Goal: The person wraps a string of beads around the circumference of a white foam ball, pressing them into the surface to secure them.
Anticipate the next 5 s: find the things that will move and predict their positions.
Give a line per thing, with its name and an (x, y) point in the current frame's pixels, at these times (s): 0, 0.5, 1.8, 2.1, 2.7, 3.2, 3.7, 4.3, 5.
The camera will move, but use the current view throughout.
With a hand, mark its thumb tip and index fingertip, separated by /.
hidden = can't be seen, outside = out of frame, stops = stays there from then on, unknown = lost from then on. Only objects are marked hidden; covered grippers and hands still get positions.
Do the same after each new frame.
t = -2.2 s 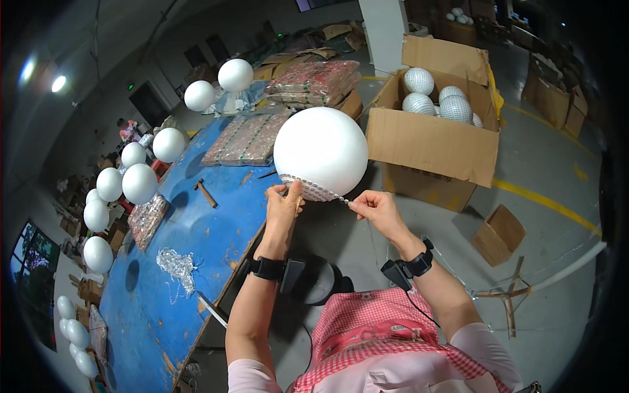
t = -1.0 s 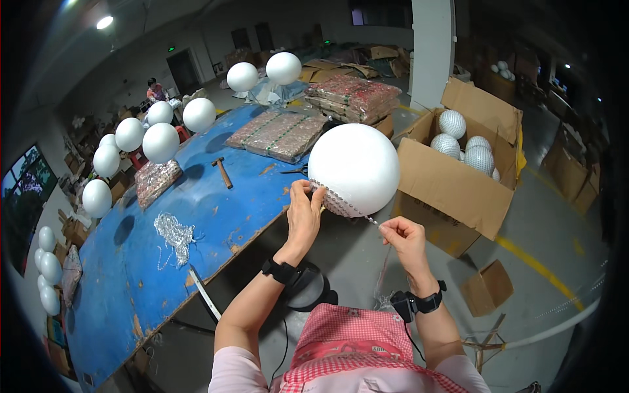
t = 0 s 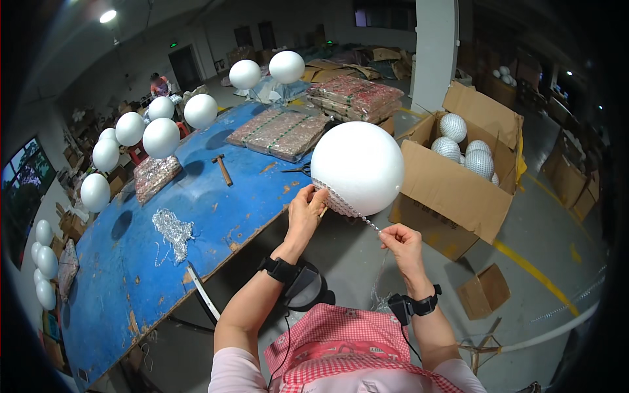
large white foam ball: (357, 169) (357, 169) (351, 164) stops
silver bead string: (360, 216) (363, 217) (365, 212) (367, 211) (368, 209) (368, 208) (364, 205) (371, 207) (370, 204)
left hand: (324, 191)/(316, 184) (317, 187)/(317, 189) (322, 194)/(315, 186) (326, 192)/(311, 185) (313, 186)/(312, 187) (324, 189)/(322, 190) (318, 184)/(305, 182) (322, 184)/(314, 184) (321, 183)/(302, 180)
right hand: (380, 234)/(380, 236) (387, 234)/(386, 235) (392, 229)/(391, 231) (393, 228)/(393, 231) (397, 231)/(391, 239) (408, 224)/(404, 229) (394, 220)/(393, 220) (408, 227)/(403, 230) (400, 217)/(399, 221)

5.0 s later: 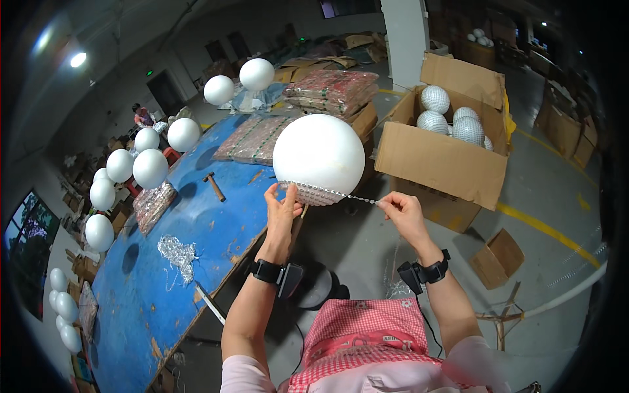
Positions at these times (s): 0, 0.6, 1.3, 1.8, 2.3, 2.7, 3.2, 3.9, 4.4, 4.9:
silver bead string: (347, 196) (345, 196) (342, 197) (340, 199) (344, 204) (337, 194) (340, 201) (337, 202) (331, 199) (328, 202)
left hand: (293, 185)/(279, 185) (287, 184)/(285, 181) (289, 183)/(279, 184) (292, 185)/(305, 191) (303, 189)/(290, 192) (291, 183)/(281, 180) (298, 182)/(291, 186) (297, 181)/(297, 184) (298, 186)/(292, 186) (303, 187)/(291, 184)
right hand: (380, 204)/(380, 208) (371, 204)/(370, 206) (365, 201)/(368, 205) (377, 209)/(369, 214) (384, 215)/(383, 217) (373, 210)/(369, 215) (367, 217)/(370, 221) (366, 220)/(370, 223) (355, 209)/(355, 213) (346, 217)/(348, 223)

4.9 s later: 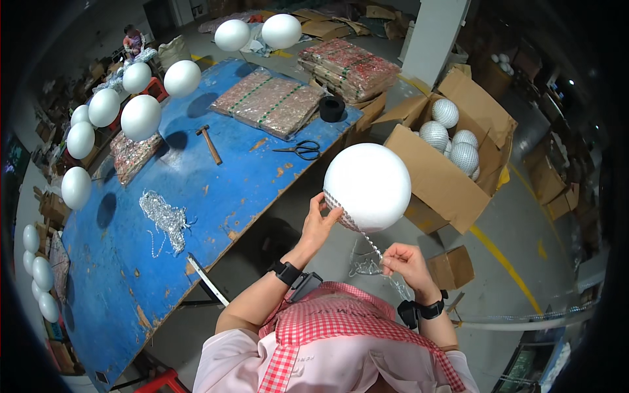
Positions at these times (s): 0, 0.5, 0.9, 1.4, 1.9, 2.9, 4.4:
silver bead string: (366, 236) (364, 227) (364, 228) (366, 230) (368, 236) (379, 234) (362, 226)
left hand: (342, 210)/(323, 194) (331, 203)/(318, 194) (346, 215)/(323, 195) (334, 206)/(322, 197) stops
right hand: (384, 260)/(383, 264) (384, 245)/(383, 246) (381, 249)/(381, 253) (391, 248)/(394, 247) (406, 264)/(401, 265) (408, 260)/(405, 259) (381, 237)/(380, 242)

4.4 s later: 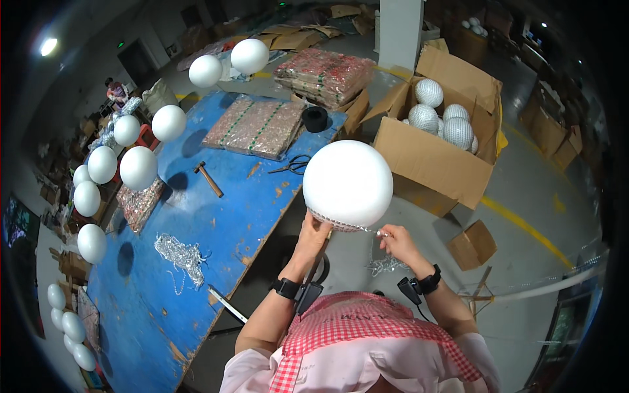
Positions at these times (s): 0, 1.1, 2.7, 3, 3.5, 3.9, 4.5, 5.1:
left hand: (325, 217)/(319, 206) (306, 211)/(308, 211) (329, 219)/(302, 208) (330, 219)/(304, 208) (322, 214)/(303, 208) (311, 209)/(307, 207) (330, 213)/(302, 206) (342, 217)/(299, 202)
right hand: (380, 234)/(381, 238) (387, 238)/(386, 239) (379, 238)/(379, 244) (382, 236)/(381, 240) (377, 228)/(381, 230) (367, 225)/(372, 226) (373, 225)/(371, 231) (372, 227)/(375, 228)

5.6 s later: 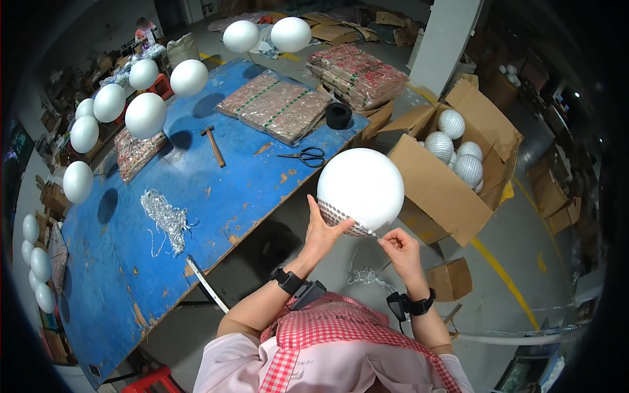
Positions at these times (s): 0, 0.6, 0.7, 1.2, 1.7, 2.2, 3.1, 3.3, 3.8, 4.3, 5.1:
silver bead string: (364, 229) (364, 229) (364, 228) (370, 230) (377, 233) stops
left hand: (352, 223)/(309, 197) (355, 224)/(314, 192) (353, 223)/(312, 193) (354, 221)/(311, 197) (355, 224)/(311, 197) (361, 232)/(316, 196) (364, 232)/(317, 199) (357, 228)/(313, 202) (342, 216)/(314, 201) (336, 211)/(322, 204) (349, 217)/(315, 197)
right hand: (382, 239)/(385, 243) (378, 241)/(377, 238) (379, 241)/(378, 236) (390, 240)/(387, 244) (407, 244)/(402, 244) (387, 249)/(383, 250) (384, 247)/(381, 246) (392, 247)/(389, 245) (399, 246)/(394, 254) (391, 243)/(391, 249) (395, 252)/(391, 257)

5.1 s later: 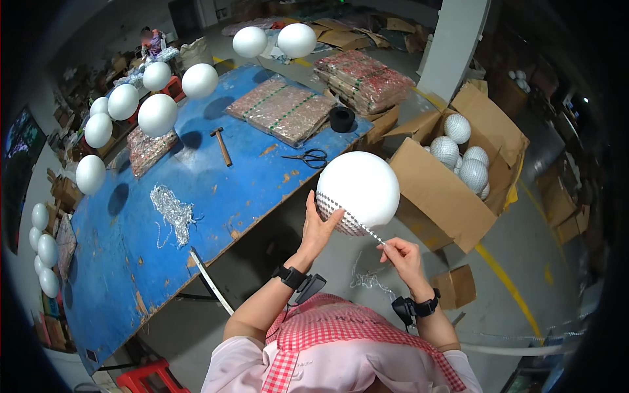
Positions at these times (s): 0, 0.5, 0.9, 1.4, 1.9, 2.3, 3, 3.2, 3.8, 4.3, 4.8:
left hand: (341, 212)/(311, 192) (333, 206)/(318, 195) (337, 207)/(316, 196) (345, 215)/(318, 193) (339, 211)/(320, 192) (342, 214)/(319, 193) (327, 202)/(320, 196) (333, 207)/(326, 193) (328, 206)/(315, 195) (338, 218)/(316, 195) (323, 207)/(311, 194)
right hand: (384, 247)/(380, 252) (376, 245)/(377, 248) (374, 255)/(374, 261) (380, 251)/(378, 250) (376, 257)/(376, 260) (380, 259)/(379, 261) (377, 254)/(376, 255) (378, 258)/(375, 257) (376, 259)/(377, 262) (381, 247)/(380, 247) (379, 254)/(375, 255)

